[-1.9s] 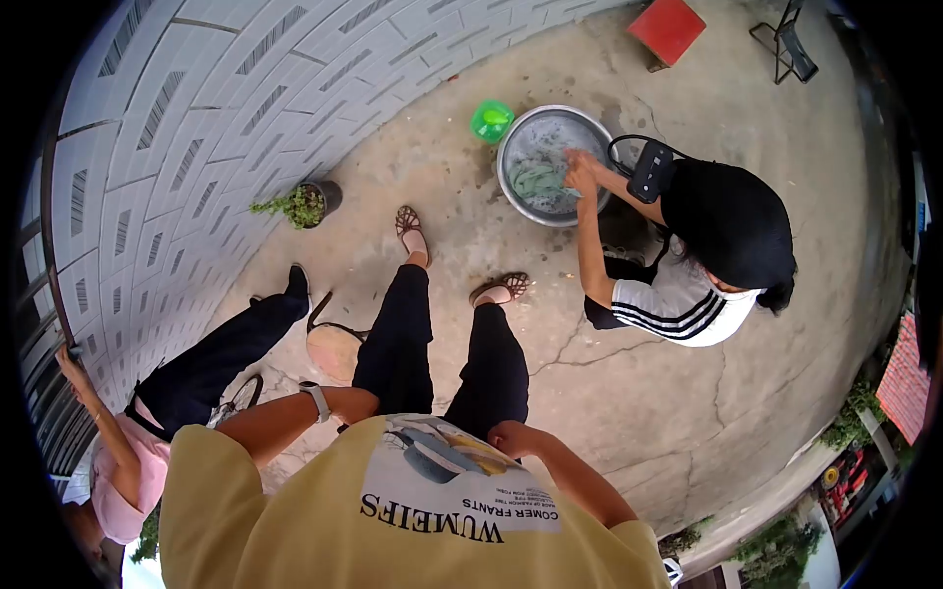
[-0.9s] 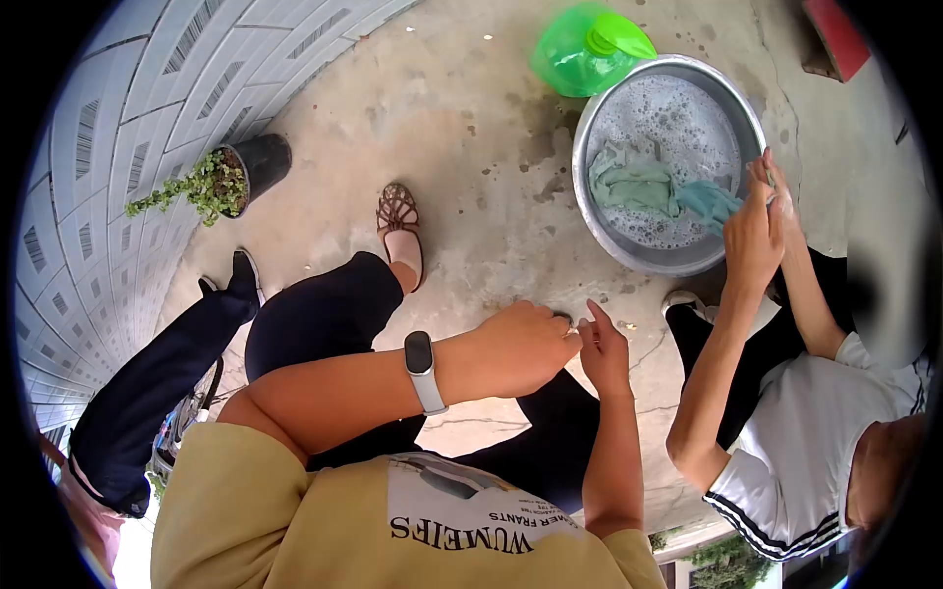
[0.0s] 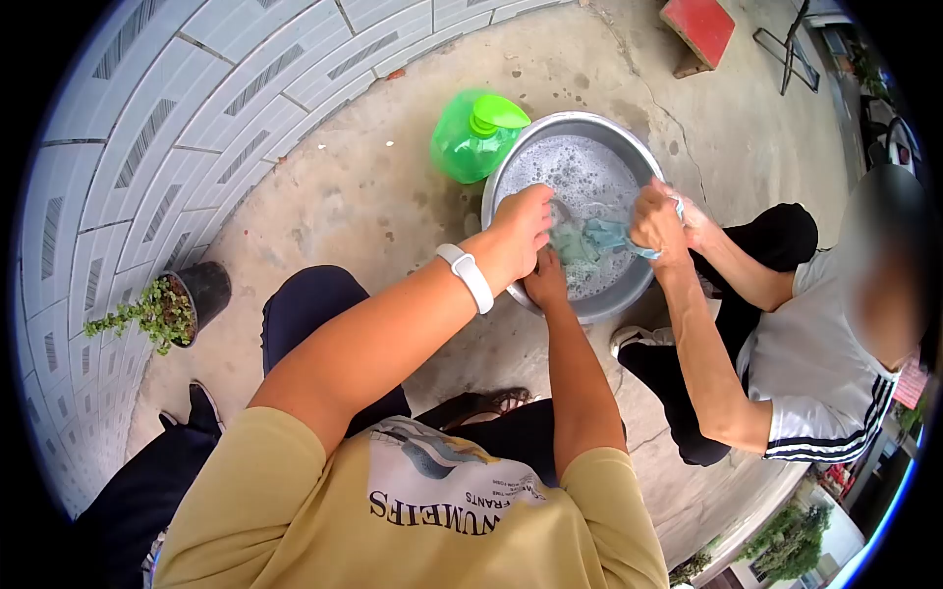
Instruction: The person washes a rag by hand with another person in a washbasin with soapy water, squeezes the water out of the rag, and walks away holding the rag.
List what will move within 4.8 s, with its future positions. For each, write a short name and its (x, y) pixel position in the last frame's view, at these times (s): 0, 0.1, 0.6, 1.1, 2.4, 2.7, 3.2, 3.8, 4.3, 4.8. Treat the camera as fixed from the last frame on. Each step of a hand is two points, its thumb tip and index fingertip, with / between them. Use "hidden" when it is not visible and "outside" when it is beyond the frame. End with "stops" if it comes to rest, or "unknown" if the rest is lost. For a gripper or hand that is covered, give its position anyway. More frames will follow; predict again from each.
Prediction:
green rag: (570, 243) (546, 253) (553, 276) (555, 255) (564, 247) (555, 255) (557, 262) (557, 263) (592, 254) (589, 255)
left hand: (550, 184)/(551, 194) (534, 195)/(531, 201) (540, 214)/(550, 232) (557, 231)/(574, 242) (516, 216)/(504, 203) (525, 223)/(510, 214) (531, 204)/(528, 214) (557, 238)/(571, 250) (585, 255)/(592, 265) (580, 260)/(586, 279)
right hand: (523, 264)/(538, 241) (527, 270)/(540, 254) (592, 252)/(581, 240) (542, 245)/(549, 244) (572, 275)/(600, 262) (537, 274)/(551, 259) (604, 272)/(580, 245) (554, 244)/(558, 255) (594, 235)/(592, 240) (599, 236)/(598, 249)

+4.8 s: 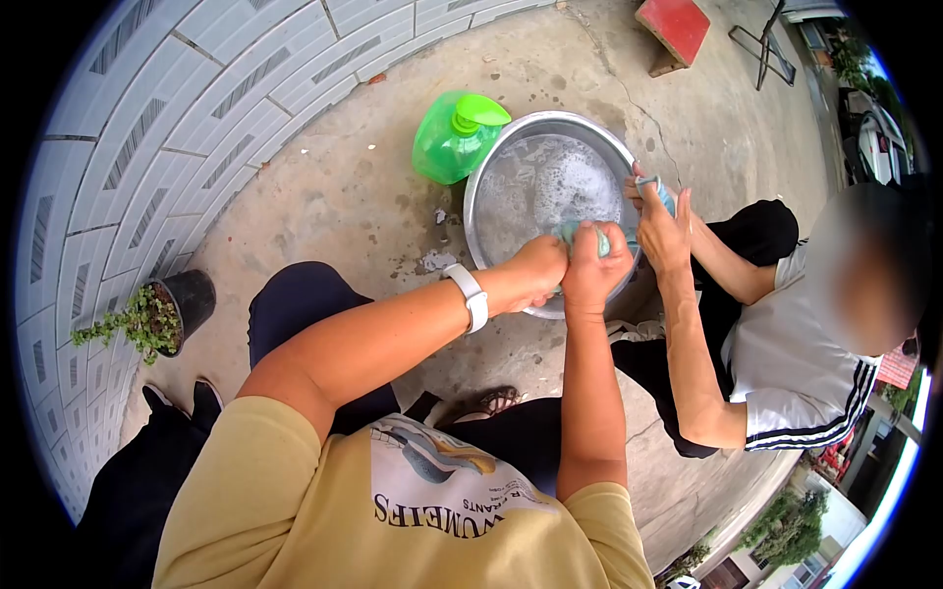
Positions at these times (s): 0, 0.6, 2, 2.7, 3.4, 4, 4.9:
green rag: (578, 239) (560, 251) (562, 212) (540, 203) (558, 243) (544, 227) (564, 236)
left hand: (569, 245)/(575, 263) (543, 216)/(533, 216) (564, 299)/(582, 272) (518, 254)/(520, 247) (521, 212)/(518, 215) (542, 194)/(564, 217) (561, 220)/(576, 239)
right hand: (587, 220)/(586, 233) (600, 224)/(592, 225) (617, 221)/(608, 208) (514, 250)/(526, 230) (568, 259)/(603, 198) (541, 225)/(556, 196) (593, 214)/(572, 230)

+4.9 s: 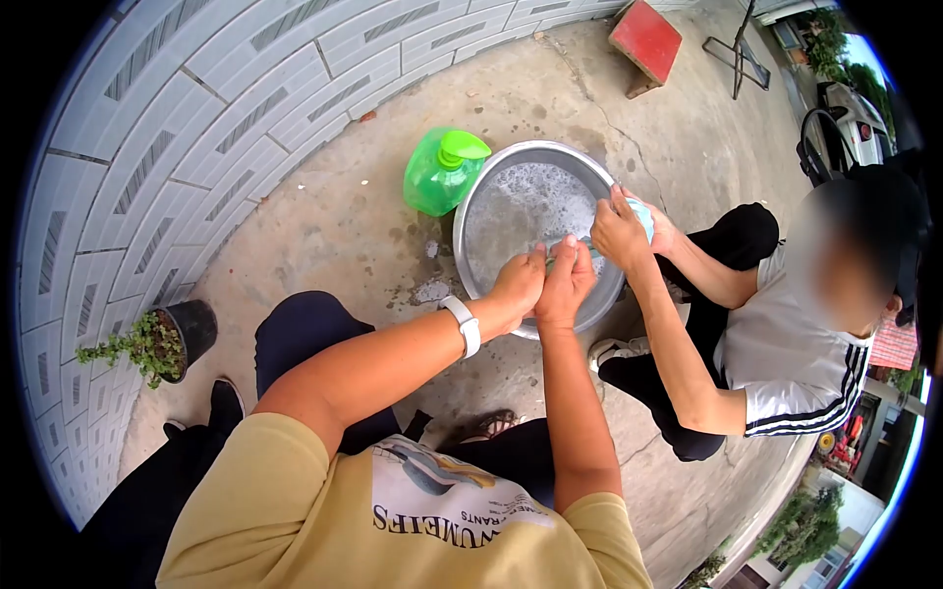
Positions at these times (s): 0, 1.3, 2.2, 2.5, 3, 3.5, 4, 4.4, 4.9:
green rag: (547, 258) (500, 251) (520, 255) (516, 257) (530, 258) (540, 264) (547, 275) (533, 253) (542, 239)
left hand: (543, 243)/(559, 261) (485, 240)/(483, 235) (507, 219)/(534, 228) (528, 234)/(549, 248) (521, 232)/(539, 241) (535, 235)/(552, 242) (538, 255)/(529, 241) (509, 208)/(502, 201) (510, 197)/(490, 169)
right hand: (572, 236)/(554, 252) (504, 301)/(510, 288) (518, 268)/(523, 247) (508, 254)/(512, 227) (542, 261)/(532, 238) (553, 254)/(547, 255) (575, 276)/(573, 261) (569, 260)/(595, 254) (583, 265)/(583, 271)

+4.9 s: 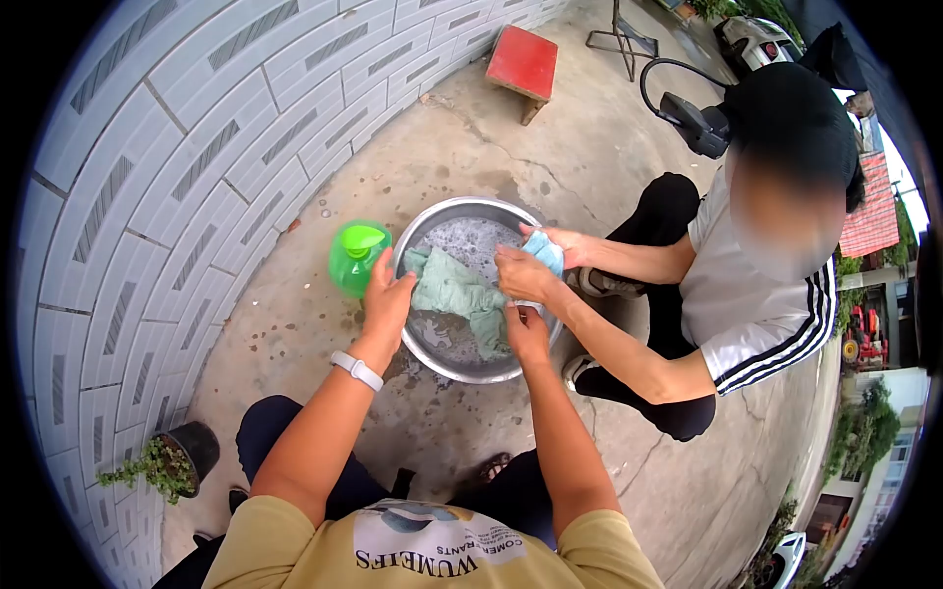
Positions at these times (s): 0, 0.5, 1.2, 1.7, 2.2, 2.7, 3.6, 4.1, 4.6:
green rag: (460, 293) (461, 292) (471, 334) (438, 312) (455, 312) (454, 306) (459, 313) (453, 329) (464, 320)
left hand: (413, 268)/(393, 248) (412, 303)/(414, 291) (439, 298)/(447, 310) (444, 294)/(463, 294) (450, 296)/(461, 301) (441, 295)/(453, 300) (423, 284)/(402, 268) (421, 306)/(418, 300) (445, 289)/(462, 293)
right hand: (509, 302)/(515, 307) (466, 344)/(460, 326) (512, 294)/(503, 301) (442, 318)/(445, 295) (462, 289)/(462, 303) (462, 284)/(459, 308) (504, 323)/(514, 310) (464, 340)/(456, 331) (494, 326)/(481, 306)

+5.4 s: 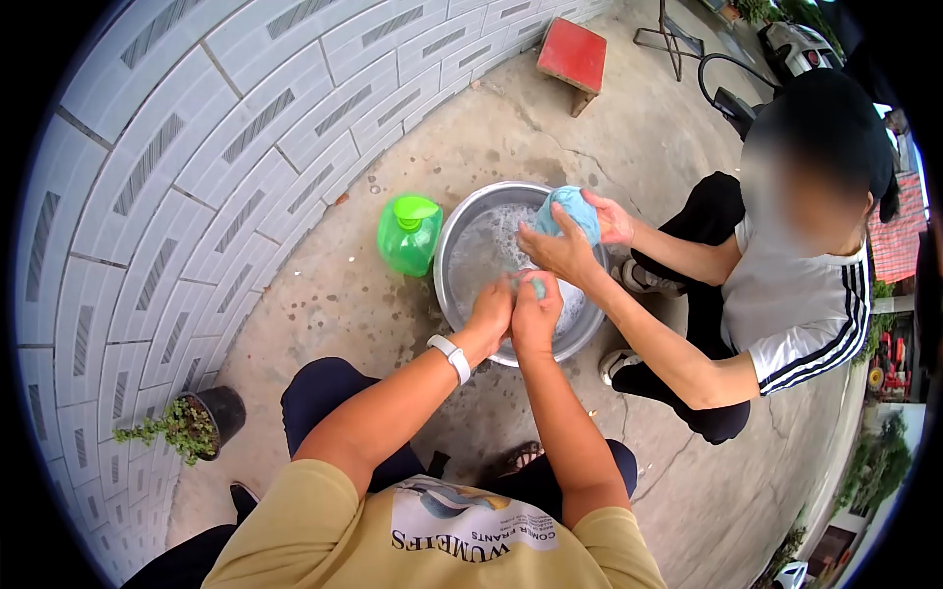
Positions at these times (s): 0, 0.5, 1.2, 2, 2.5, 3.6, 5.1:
green rag: (528, 287) (536, 289) (509, 293) (513, 307) (495, 296) hidden (507, 320)
left hand: (508, 271)/(527, 279) (522, 275)/(518, 292) (481, 268)/(457, 238) (473, 286)/(461, 280) (484, 266)/(493, 271) (504, 280)/(515, 300) (493, 286)/(480, 273)
right hand: (524, 280)/(523, 277) (542, 274)/(543, 272) (551, 307)/(559, 301) (534, 292)/(521, 285) (502, 291)/(503, 275) (520, 263)/(526, 256) (508, 327)/(511, 325)

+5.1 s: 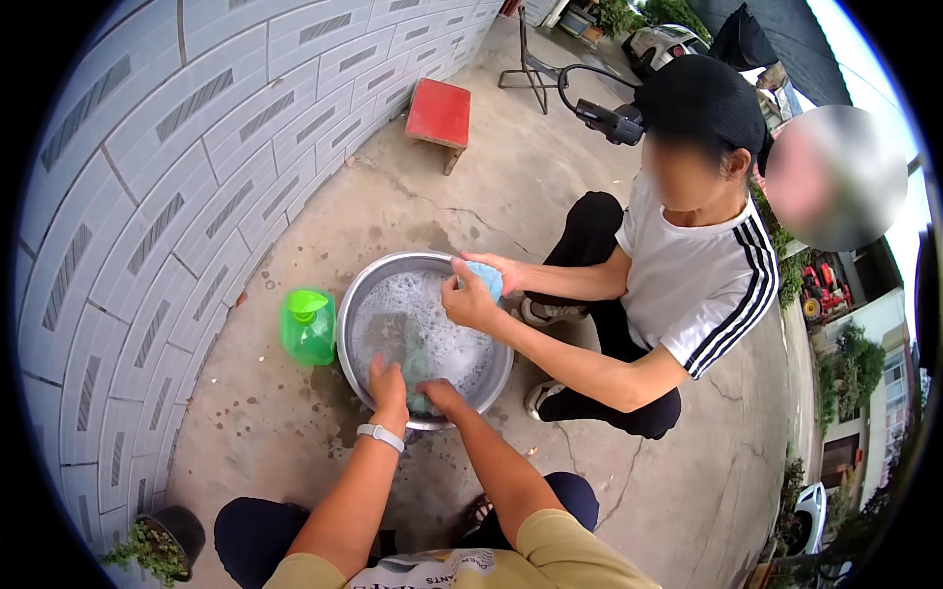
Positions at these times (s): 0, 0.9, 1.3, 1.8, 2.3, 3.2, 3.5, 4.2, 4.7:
green rag: (417, 383) (421, 358) (437, 355) (441, 356) (442, 365) (436, 346) (454, 350) (462, 382) (408, 387)
left hand: (393, 354)/(379, 344) (405, 335)/(429, 332) (413, 347)/(434, 341) (410, 347)/(434, 351) (433, 357)/(447, 357) (372, 327)/(378, 331) (364, 334)/(371, 329) (442, 361)/(451, 357) (399, 335)/(434, 340)
right hand: (420, 389)/(422, 386) (408, 341)/(413, 343) (438, 323)/(439, 323) (437, 331)/(442, 337) (429, 343)/(437, 350) (482, 325)/(479, 321) (508, 317)/(506, 312) (468, 342)/(462, 335) (393, 399)/(390, 389)

